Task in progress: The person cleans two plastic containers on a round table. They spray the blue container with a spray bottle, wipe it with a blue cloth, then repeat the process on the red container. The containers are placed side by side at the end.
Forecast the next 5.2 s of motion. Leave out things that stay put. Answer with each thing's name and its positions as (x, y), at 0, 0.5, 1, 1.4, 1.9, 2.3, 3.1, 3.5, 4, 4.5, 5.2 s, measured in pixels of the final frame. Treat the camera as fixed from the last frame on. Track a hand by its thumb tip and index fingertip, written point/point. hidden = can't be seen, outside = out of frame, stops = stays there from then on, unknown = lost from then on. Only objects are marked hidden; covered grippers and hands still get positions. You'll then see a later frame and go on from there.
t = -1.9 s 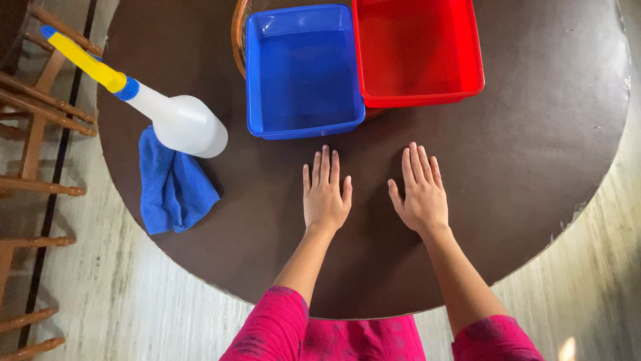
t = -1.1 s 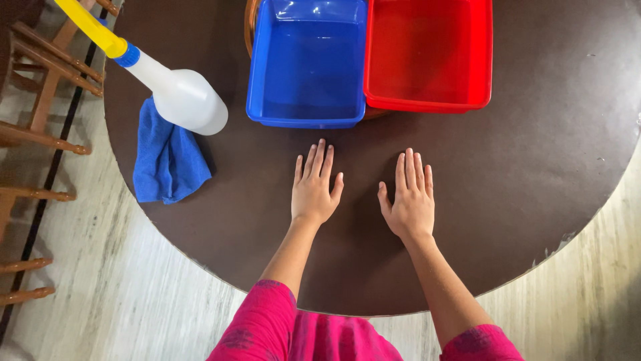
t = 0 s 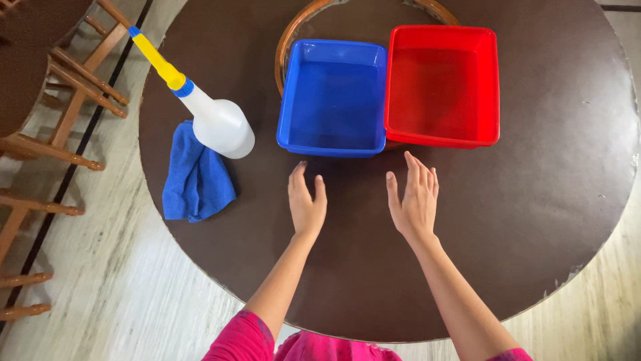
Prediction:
blue plastic container: (334, 98) (338, 106) (339, 126) (332, 167) (361, 229) (386, 237) (380, 239) stops
white spray bottle with yellow trigger head: (209, 113) (209, 113) (209, 113) (209, 113) (209, 113) (209, 113) (209, 113) (209, 113) (209, 113) (218, 123) (228, 128)
left hand: (318, 178)/(304, 162) (285, 139)/(283, 138) (289, 168)/(290, 153) (284, 217)/(282, 198) (307, 268)/(305, 259) (328, 269)/(324, 256) (283, 236)/(276, 222) (211, 189)/(205, 176) (184, 135)/(171, 113) (206, 111)/(199, 83) (212, 117)/(208, 94)
right hand: (391, 175)/(410, 153) (386, 153)/(394, 158) (379, 159)/(387, 151) (381, 186)/(387, 172) (414, 241)/(416, 226) (436, 258)/(439, 243) (388, 226)/(400, 203) (316, 179)/(322, 157) (226, 139)/(236, 99) (205, 125)/(207, 75) (208, 126)/(210, 93)

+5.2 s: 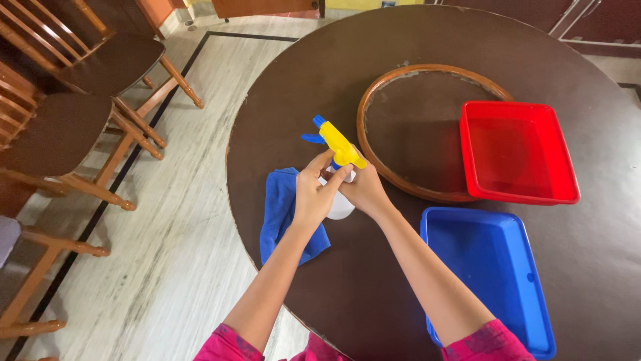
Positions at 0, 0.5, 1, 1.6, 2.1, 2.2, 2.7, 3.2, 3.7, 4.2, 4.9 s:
white spray bottle with yellow trigger head: (340, 178) (402, 186) (519, 236) (637, 332) outside outside outside outside outside outside (475, 215)
left hand: (349, 168)/(340, 149) (424, 170)/(413, 143) (490, 188)/(493, 174) (434, 288)/(411, 266) (425, 301)/(418, 291) (426, 300)/(419, 290) (431, 297)/(422, 287) (435, 295)/(426, 286) (431, 298)/(424, 292) (435, 292)/(425, 284) (489, 294)/(428, 212)
right hand: (331, 176)/(335, 148) (385, 167)/(391, 121) (505, 170)/(498, 154) (583, 248)/(578, 249) (557, 276)/(561, 283) (561, 275)/(567, 281) (564, 294)/(572, 298) (592, 338)/(604, 334) (620, 317)/(625, 317) (634, 263)/(614, 249) (479, 149)/(469, 133)

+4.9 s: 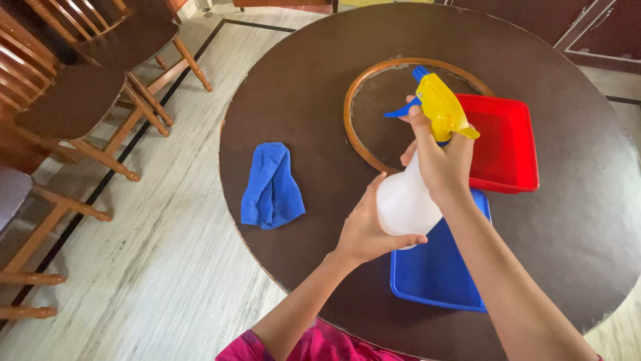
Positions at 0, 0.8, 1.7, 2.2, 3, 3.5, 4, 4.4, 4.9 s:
blue plastic container: (441, 256) (441, 256) (441, 256) (441, 256) (441, 256) (441, 256) (439, 246) stops
white spray bottle with yellow trigger head: (420, 175) (335, 134) (330, 141) stops
blue cloth: (270, 189) (270, 189) (270, 189) (291, 203) (370, 208) (447, 245) (485, 268) (478, 253) (457, 235)
left hand: (421, 242)/(384, 173) (345, 168)/(318, 131) (312, 177)/(295, 141) (274, 186)/(269, 185) (359, 184)/(360, 177) (420, 245)/(430, 227) (401, 230)/(394, 211) (398, 225)/(392, 208) (396, 221)/(390, 206)
right hand: (415, 108)/(414, 99) (338, 147)/(346, 126) (339, 166)/(343, 148) (338, 194)/(340, 185) (387, 200)/(394, 184) (450, 224)/(458, 212) (452, 255)/(454, 226) (447, 245)/(445, 217) (425, 229)/(418, 192)

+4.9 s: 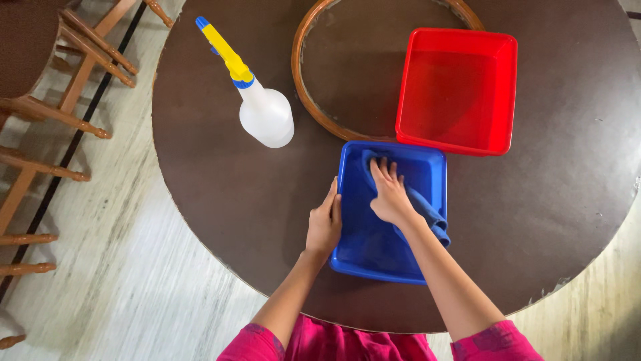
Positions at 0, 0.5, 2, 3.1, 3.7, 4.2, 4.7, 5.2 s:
blue cloth: (416, 203) (402, 215) (445, 256) (432, 240) (415, 233) (422, 205) (450, 207) (462, 232)
right hand: (379, 198)/(373, 156) (370, 216)/(348, 177) (406, 257)/(381, 231) (395, 236)/(367, 204) (374, 235)/(350, 221) (380, 194)/(363, 173) (412, 187)/(406, 167) (416, 219)/(410, 217)

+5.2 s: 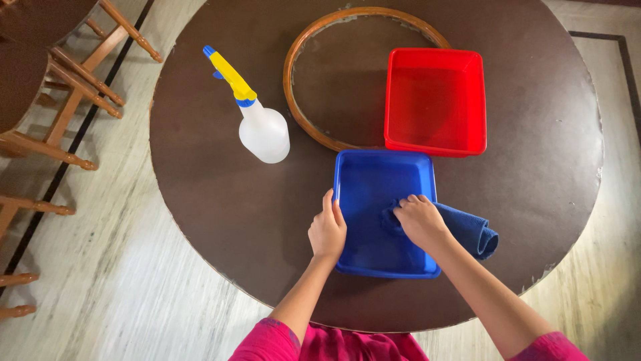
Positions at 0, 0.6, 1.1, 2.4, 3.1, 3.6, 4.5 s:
blue cloth: (451, 226) (455, 268) (418, 229) (394, 241) (415, 267) (453, 274) (414, 211)
right hand: (407, 219)/(402, 218) (414, 268)/(394, 255) (382, 220)/(372, 205) (370, 250)/(348, 225) (378, 275)/(357, 257) (417, 279)/(402, 254) (399, 190)/(396, 168)

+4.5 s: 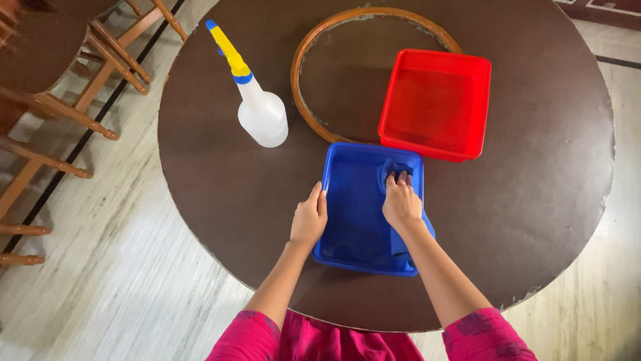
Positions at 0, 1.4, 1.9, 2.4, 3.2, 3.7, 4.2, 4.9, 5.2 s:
blue cloth: (406, 216) (387, 223) (387, 215) (387, 243) (378, 214) (384, 216) (381, 243) (360, 276) (388, 280)
right hand: (393, 193)/(394, 170) (355, 229)/(324, 224) (353, 223)/(327, 201) (336, 257)/(319, 234) (341, 190)/(343, 166) (366, 207)/(391, 182) (383, 246)/(373, 218) (327, 269)/(326, 257) (350, 275)/(340, 256)

